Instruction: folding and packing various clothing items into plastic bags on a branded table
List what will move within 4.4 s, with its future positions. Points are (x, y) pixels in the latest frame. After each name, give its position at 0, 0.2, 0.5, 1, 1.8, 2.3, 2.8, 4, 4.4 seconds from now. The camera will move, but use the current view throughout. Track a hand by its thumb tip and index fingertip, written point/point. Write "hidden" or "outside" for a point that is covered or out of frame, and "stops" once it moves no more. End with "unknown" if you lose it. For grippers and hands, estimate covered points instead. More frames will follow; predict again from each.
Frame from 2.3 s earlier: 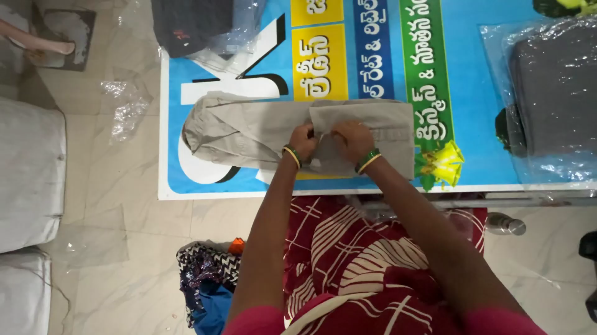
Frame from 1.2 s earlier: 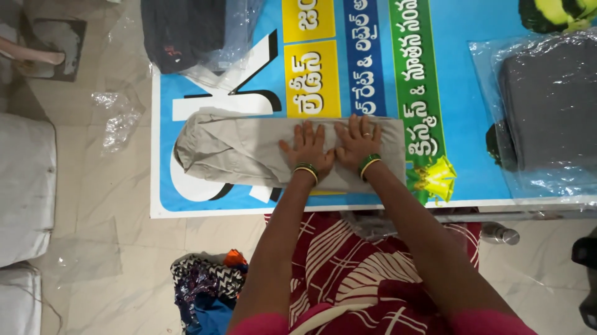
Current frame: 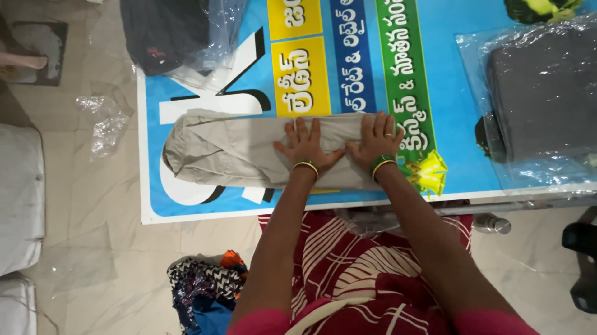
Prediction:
light grey collared shirt: (285, 152) (289, 152) (317, 154) (312, 147) (310, 143) (313, 143) (312, 148) (313, 150) (346, 142)
left hand: (344, 152)/(314, 120) (349, 150)/(317, 120) (370, 147)/(344, 123) (347, 150)/(336, 126) (333, 152)/(334, 132) (353, 161)/(353, 138) (354, 153)/(342, 132) (347, 145)/(325, 123) (374, 136)/(366, 122)
right hand: (350, 144)/(369, 114) (356, 144)/(374, 115) (383, 142)/(404, 113) (379, 143)/(388, 118) (372, 187)/(367, 174) (362, 195)/(359, 173) (387, 148)/(396, 128) (414, 139)/(416, 129) (443, 129)/(438, 118)

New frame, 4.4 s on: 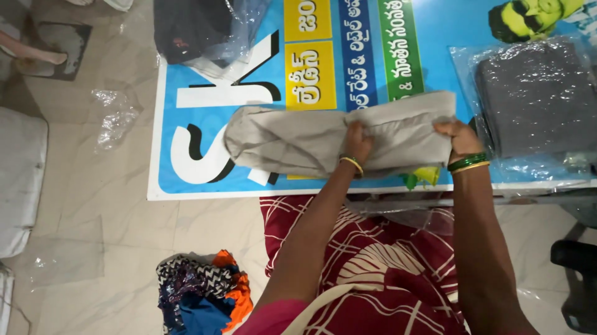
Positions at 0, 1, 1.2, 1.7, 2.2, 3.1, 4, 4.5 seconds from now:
light grey collared shirt: (343, 138) (293, 134) (292, 134) (291, 132) (292, 135) (316, 143) (310, 138) (313, 135)
left hand: (369, 135)/(362, 122) (250, 117)/(256, 117) (256, 127)/(257, 129) (259, 126)/(240, 115) (263, 126)/(235, 118) (269, 132)/(267, 133) (262, 138)/(256, 135) (267, 125)/(264, 126)
right hand: (433, 124)/(429, 116) (254, 131)/(254, 123) (293, 130)/(290, 118) (302, 141)/(309, 117) (328, 131)/(341, 123) (363, 128)/(364, 126) (357, 120)/(358, 119) (352, 137)/(361, 126)

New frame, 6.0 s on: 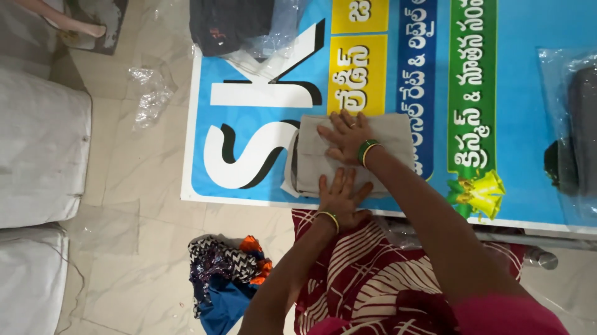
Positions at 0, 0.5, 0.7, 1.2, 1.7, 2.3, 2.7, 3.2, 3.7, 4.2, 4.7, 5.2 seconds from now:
light grey collared shirt: (353, 155) (355, 149) (357, 153) (357, 149) (349, 150) (351, 146) (352, 146) (356, 145) (475, 54) (423, 138) (418, 138) (418, 136)
left hand: (370, 214)/(370, 185) (375, 208)/(369, 180) (375, 212)/(371, 181) (370, 207)/(369, 177) (334, 174)/(314, 151) (317, 170)/(304, 151) (307, 164)/(289, 149) (294, 163)/(277, 156) (298, 163)/(288, 154) (300, 157)/(296, 153) (373, 148)/(366, 140) (375, 133)/(373, 131)
right hand: (328, 151)/(320, 127) (304, 153)/(300, 126) (299, 144)/(299, 119) (391, 130)/(403, 108) (374, 173)/(383, 146) (376, 167)/(389, 140) (391, 154)/(400, 141) (398, 144)/(400, 135) (468, 85)/(465, 51) (395, 190)/(389, 176) (441, 173)/(451, 155) (416, 167)/(424, 162)

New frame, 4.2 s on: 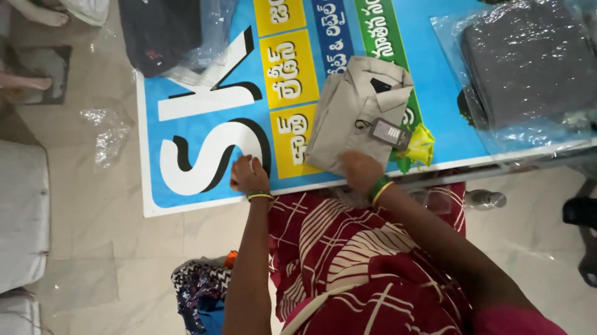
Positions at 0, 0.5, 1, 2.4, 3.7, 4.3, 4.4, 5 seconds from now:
light grey collared shirt: (360, 116) (357, 119) (357, 117) (355, 126) (352, 125) (354, 128) stops
left hand: (256, 159)/(251, 156) (321, 137)/(314, 131) (319, 123)/(319, 122) (329, 104)/(324, 103) (325, 163)/(318, 141) (354, 192)/(355, 167) (354, 196)/(356, 170) (355, 204)/(357, 177)
right hand: (348, 169)/(340, 158) (385, 145)/(390, 127) (362, 145)/(369, 139) (381, 111)/(385, 105) (343, 169)/(347, 142) (338, 121)/(339, 97) (338, 122)/(337, 97) (338, 112)/(337, 97)

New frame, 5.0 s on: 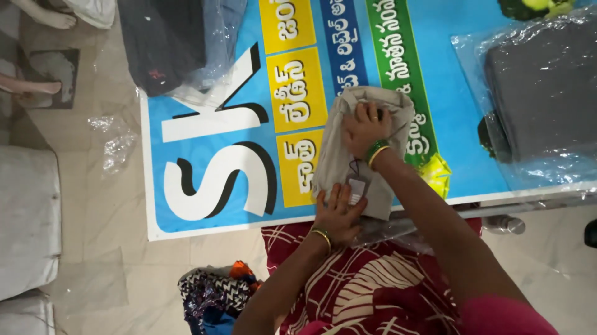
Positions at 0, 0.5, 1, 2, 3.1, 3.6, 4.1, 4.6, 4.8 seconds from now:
left hand: (360, 227)/(363, 198) (362, 230)/(364, 200) (364, 165)/(360, 140) (351, 116)/(352, 110) (364, 115)/(354, 94) (366, 138)/(367, 129) (367, 136)/(368, 128) (365, 132)/(362, 115) (369, 136)/(360, 109)
right hand: (345, 130)/(345, 113) (330, 126)/(339, 99) (376, 131)/(392, 107) (408, 111)/(405, 115) (374, 115)/(385, 94) (365, 93)/(366, 84) (355, 103)/(354, 93) (388, 92)/(387, 86) (387, 118)/(384, 110)

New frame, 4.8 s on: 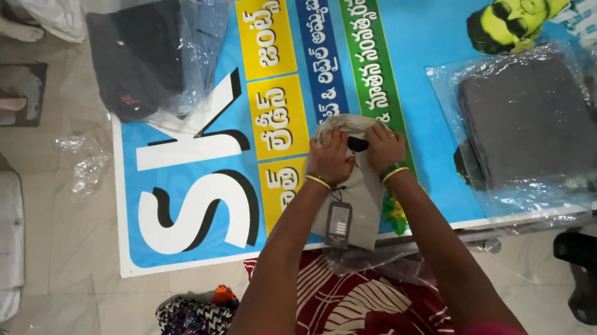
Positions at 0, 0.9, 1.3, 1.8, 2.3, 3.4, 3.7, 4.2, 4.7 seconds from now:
light grey collared shirt: (350, 181) (349, 178) (347, 183) (348, 185) (347, 179) (335, 160) (334, 157) (332, 157) (333, 170)
left hand: (353, 157)/(344, 130) (343, 147)/(336, 121) (341, 175)/(332, 150) (316, 196)/(308, 176) (305, 192)/(294, 176) (314, 173)/(309, 173) (320, 170)/(314, 171) (331, 172)/(325, 170) (343, 239)/(333, 216)
right hand: (371, 138)/(368, 131) (370, 147)/(381, 128) (353, 175)/(370, 150) (367, 198)/(386, 177) (365, 198)/(384, 177) (349, 193)/(356, 168) (346, 183)/(349, 162) (350, 200)/(347, 180) (378, 252)/(370, 241)

